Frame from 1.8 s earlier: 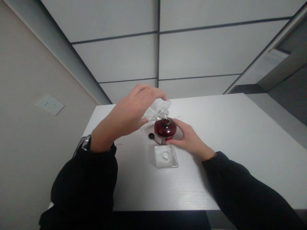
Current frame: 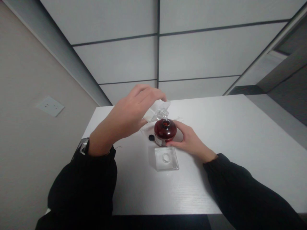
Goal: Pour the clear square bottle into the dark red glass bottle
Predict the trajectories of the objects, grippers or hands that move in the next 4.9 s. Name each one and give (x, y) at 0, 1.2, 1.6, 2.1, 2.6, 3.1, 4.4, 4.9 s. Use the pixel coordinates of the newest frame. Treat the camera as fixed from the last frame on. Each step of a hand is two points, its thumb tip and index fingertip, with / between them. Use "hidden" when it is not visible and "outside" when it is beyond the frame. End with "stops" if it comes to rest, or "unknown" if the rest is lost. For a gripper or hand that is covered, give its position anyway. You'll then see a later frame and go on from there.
left hand: (140, 112)/(163, 102) (147, 112)/(165, 103) stops

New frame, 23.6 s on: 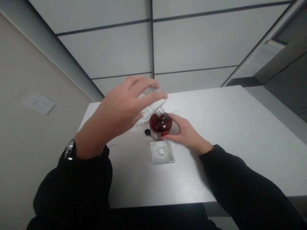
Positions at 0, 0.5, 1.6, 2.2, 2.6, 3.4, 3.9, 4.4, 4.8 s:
clear square glass bottle: (151, 102) (151, 102) (151, 101) (152, 101) (153, 101) (155, 101) (156, 102) stops
left hand: (142, 106)/(165, 99) (146, 109)/(165, 99) (142, 105)/(164, 99) (142, 105)/(164, 98) (141, 105)/(164, 99) (141, 104)/(165, 99) (145, 110)/(170, 103) (146, 108)/(169, 104) (150, 112)/(171, 106)

